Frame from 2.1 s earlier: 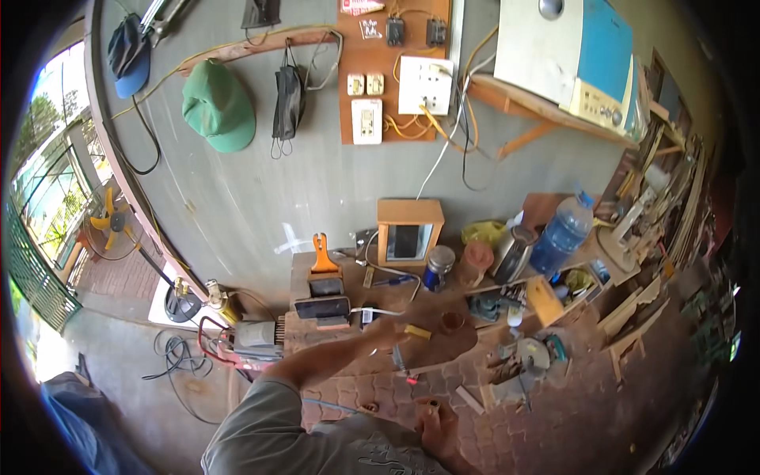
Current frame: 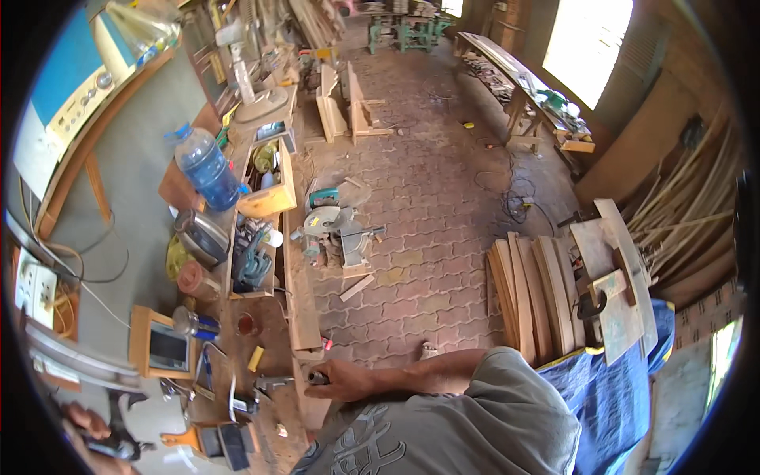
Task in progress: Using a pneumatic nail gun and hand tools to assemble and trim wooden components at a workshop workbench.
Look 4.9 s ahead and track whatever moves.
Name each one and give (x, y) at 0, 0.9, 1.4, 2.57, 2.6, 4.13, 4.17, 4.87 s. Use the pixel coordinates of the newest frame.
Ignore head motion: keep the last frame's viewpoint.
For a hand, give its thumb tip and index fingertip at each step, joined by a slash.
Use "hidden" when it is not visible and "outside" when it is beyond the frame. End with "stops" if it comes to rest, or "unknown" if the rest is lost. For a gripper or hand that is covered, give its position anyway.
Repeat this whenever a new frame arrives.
pneumatic nail gun: (95, 410) (412, 146) (475, 103) (490, 45) (489, 43) (452, 73) (452, 70) (487, 29)
blue air hose: (318, 379) hidden hidden hidden hidden hidden hidden (484, 31)
right hand: (311, 395)/(317, 387) (446, 242)/(438, 248) (459, 151)/(466, 162) (495, 65)/(494, 69) (495, 63)/(494, 66) (489, 68)/(489, 72) (488, 65)/(488, 69) (496, 55)/(500, 53)

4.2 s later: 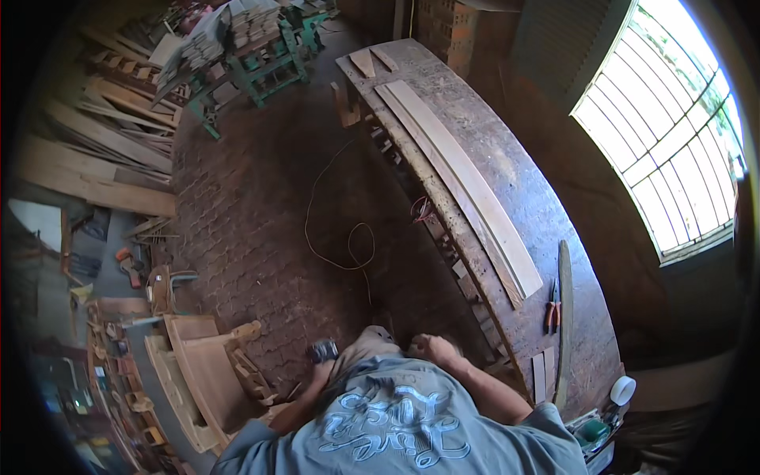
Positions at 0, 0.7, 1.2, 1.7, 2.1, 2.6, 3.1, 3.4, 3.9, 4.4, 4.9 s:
pneumatic nail gun: (323, 351) (383, 113) (424, 161) (427, 168) (425, 170) (423, 169) (424, 170) (419, 165) (385, 125) (366, 87) (368, 91)
blue air hose: hidden (371, 178) hidden hidden hidden hidden hidden hidden (356, 145) (336, 113) (331, 105)
left hand: (336, 358)/(334, 361) (388, 134)/(393, 130) (420, 169)/(415, 168) (424, 173)/(418, 174) (421, 176)/(416, 176) (420, 176)/(413, 176) (421, 176)/(414, 176) (417, 172)/(410, 173) (385, 134)/(387, 134) (367, 95)/(368, 96) (368, 96)/(368, 98)
right hand: (414, 355)/(417, 347) (438, 212)/(449, 196) (447, 191)/(470, 181) unknown

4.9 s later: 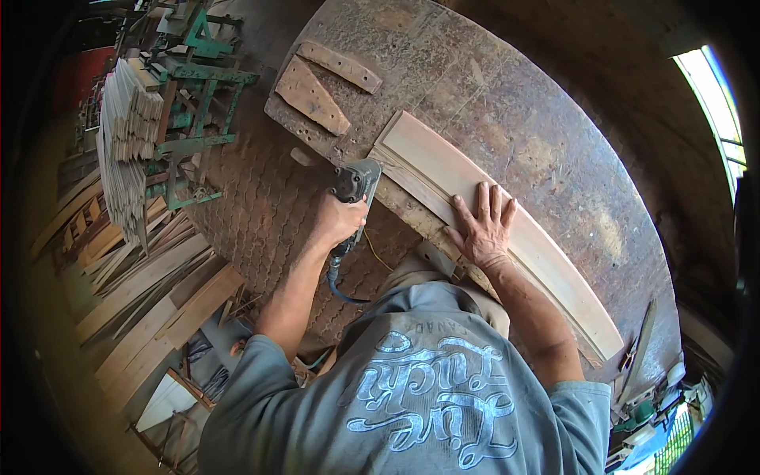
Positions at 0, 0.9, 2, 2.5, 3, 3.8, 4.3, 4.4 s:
pneumatic nail gun: (355, 185) (346, 190) (405, 277) (408, 269) (421, 270) (398, 264) (391, 280) (399, 289)
blue air hose: (336, 289) (341, 293) (359, 277) (358, 256) (363, 258) (352, 266) (399, 312) (410, 321)
left hand: (363, 202)/(364, 199) (359, 210)/(360, 205) (411, 286)/(405, 262) (409, 278)/(401, 251) (416, 285)/(412, 261) (402, 277)/(387, 245) (397, 285)/(386, 257) (407, 292)/(397, 263)
right hand: (451, 231)/(457, 198) (451, 230)/(457, 199) (464, 232)/(476, 193) (466, 231)/(471, 192) (413, 189)/(398, 159) (427, 148)/(418, 148) (418, 251)/(418, 246) (422, 235)/(420, 238)

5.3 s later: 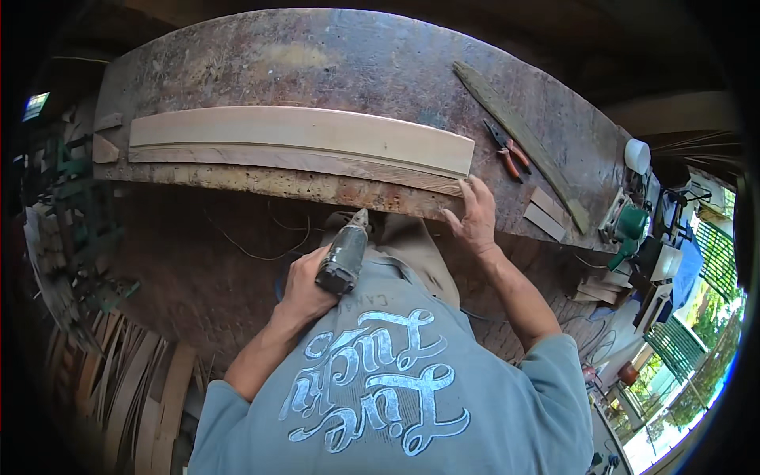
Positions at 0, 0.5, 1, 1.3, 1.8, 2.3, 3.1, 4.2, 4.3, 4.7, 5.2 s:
pneumatic nail gun: (343, 258) (404, 265) (425, 253) (439, 245) (448, 223) (439, 217) (435, 214) (382, 213) (373, 209) (349, 203) (345, 203)
blue air hose: (279, 287) (324, 304) (346, 301) (358, 292) (376, 276) (381, 273) (379, 268) hidden hidden hidden hidden
left hand: (343, 276)/(342, 257) (408, 283)/(399, 262) (433, 270)/(422, 250) (440, 260)/(433, 242) (455, 238)/(445, 229) (450, 233)/(438, 232) (446, 230)/(434, 232) (396, 231)/(386, 234) (388, 226)/(378, 230) (361, 219)/(358, 225) (359, 219)/(353, 224)
right hand: (447, 211)/(461, 180) (452, 199)/(459, 147) (454, 199)/(450, 148) (456, 199)/(456, 148) (455, 200)/(452, 154) unknown

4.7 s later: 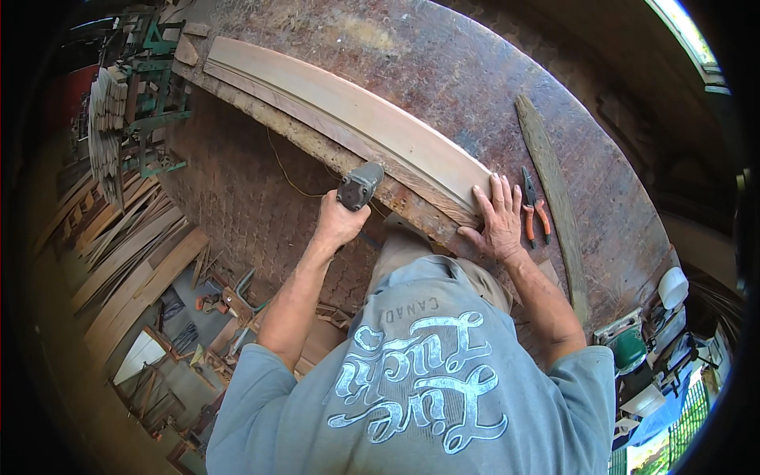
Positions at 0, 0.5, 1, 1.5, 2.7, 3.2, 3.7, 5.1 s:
pneumatic nail gun: (360, 186) (356, 185) (358, 233) (378, 239) (333, 229) (384, 237) (406, 245) (407, 251)
short flat wood strip: hidden hidden hidden (536, 294) (533, 281) (505, 253) (499, 206) (506, 199)
left hand: (362, 205)/(358, 208) (360, 204)/(354, 206) (363, 251)/(357, 245) (372, 257)/(375, 235) (328, 243)/(332, 231) (373, 251)/(376, 238) (402, 262)/(395, 246) (405, 269)/(398, 251)

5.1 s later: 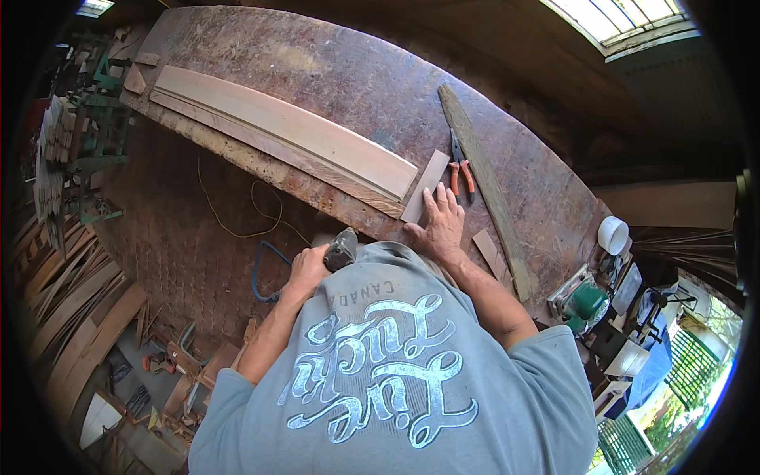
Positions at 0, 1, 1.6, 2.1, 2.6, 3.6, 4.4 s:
pneumatic nail gun: (341, 251) (352, 251) (350, 249) (344, 250) (348, 251) (343, 251) (382, 230)
blue air hose: (256, 268) (252, 273) (250, 279) (251, 265) (251, 265) (252, 264) (297, 242)
left hand: (342, 267)/(332, 253) (354, 265)/(345, 254) (355, 262)/(345, 256) (347, 266)/(336, 253) (352, 268)/(338, 256) (346, 268)/(333, 255) (378, 247)/(378, 230)
right hand: (411, 228)/(428, 190) (420, 214)/(434, 180) (404, 195)/(399, 167) (431, 206)/(446, 183) (425, 170)/(452, 170) (420, 210)/(430, 213) (416, 212)/(422, 212)

